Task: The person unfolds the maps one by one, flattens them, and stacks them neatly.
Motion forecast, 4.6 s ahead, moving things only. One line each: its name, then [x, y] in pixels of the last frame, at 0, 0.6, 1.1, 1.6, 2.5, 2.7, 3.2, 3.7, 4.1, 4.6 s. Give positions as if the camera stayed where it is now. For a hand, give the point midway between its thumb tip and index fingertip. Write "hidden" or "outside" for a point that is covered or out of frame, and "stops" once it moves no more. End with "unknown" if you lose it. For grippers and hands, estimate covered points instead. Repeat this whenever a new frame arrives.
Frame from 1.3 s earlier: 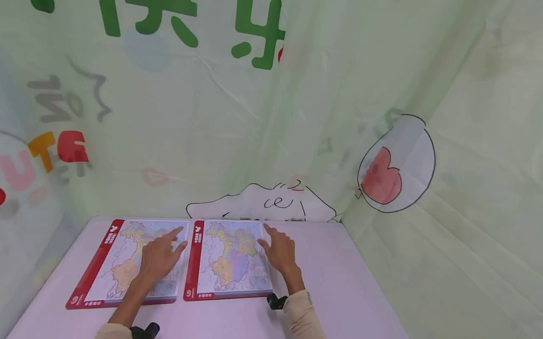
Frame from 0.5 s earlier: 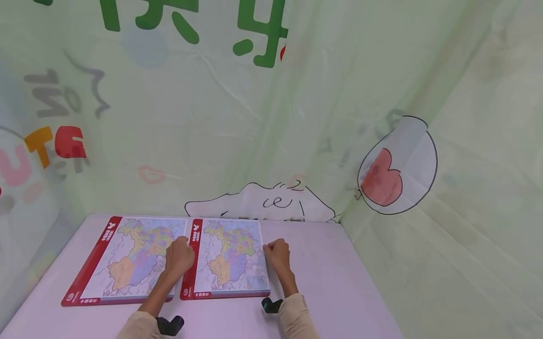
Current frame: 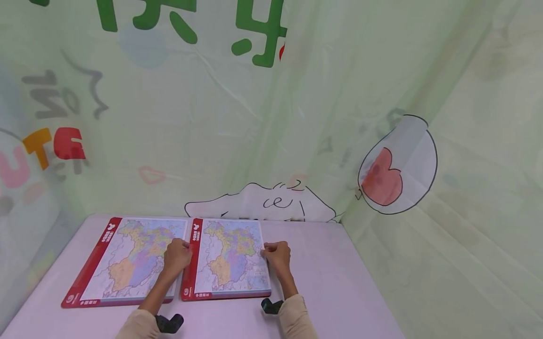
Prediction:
red-edged folding map: [227, 258] [228, 256] [228, 252] [224, 249] [216, 250] [217, 250] [219, 253] [220, 253] [220, 254] [225, 254]
left hand: [202, 247] [203, 247] [194, 242] [173, 240] [138, 236] [135, 236] [135, 237] [136, 242] [132, 244] [122, 251]
right hand: [276, 248] [277, 246] [288, 240] [302, 238] [329, 245] [333, 246] [337, 242] [337, 244] [339, 247] [307, 221]

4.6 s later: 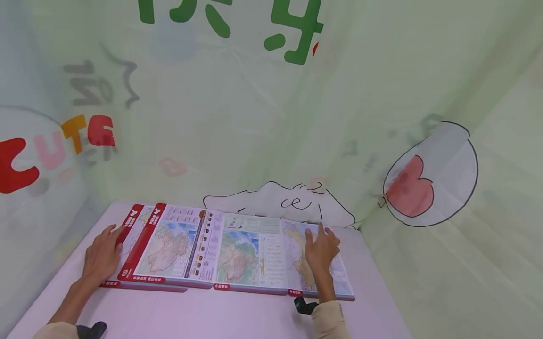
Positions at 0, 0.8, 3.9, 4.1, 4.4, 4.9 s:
red-edged folding map: [238, 251] [236, 252] [296, 257] stops
red-edged folding map: [132, 231] [126, 237] [93, 316] [85, 324] [66, 336] [91, 311]
right hand: [326, 227] [210, 260] [194, 294] [195, 298] [191, 306] [207, 289]

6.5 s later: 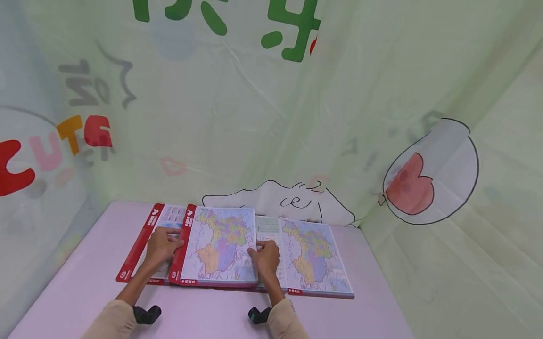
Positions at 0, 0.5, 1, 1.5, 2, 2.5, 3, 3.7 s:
red-edged folding map: [217, 245] [217, 245] [222, 242] [227, 244] [224, 243] [228, 245] stops
left hand: [194, 236] [193, 237] [191, 235] [179, 233] [157, 233] [151, 233] stops
right hand: [266, 244] [267, 241] [277, 237] [302, 237] [326, 240] [344, 249] [352, 247] [354, 250]

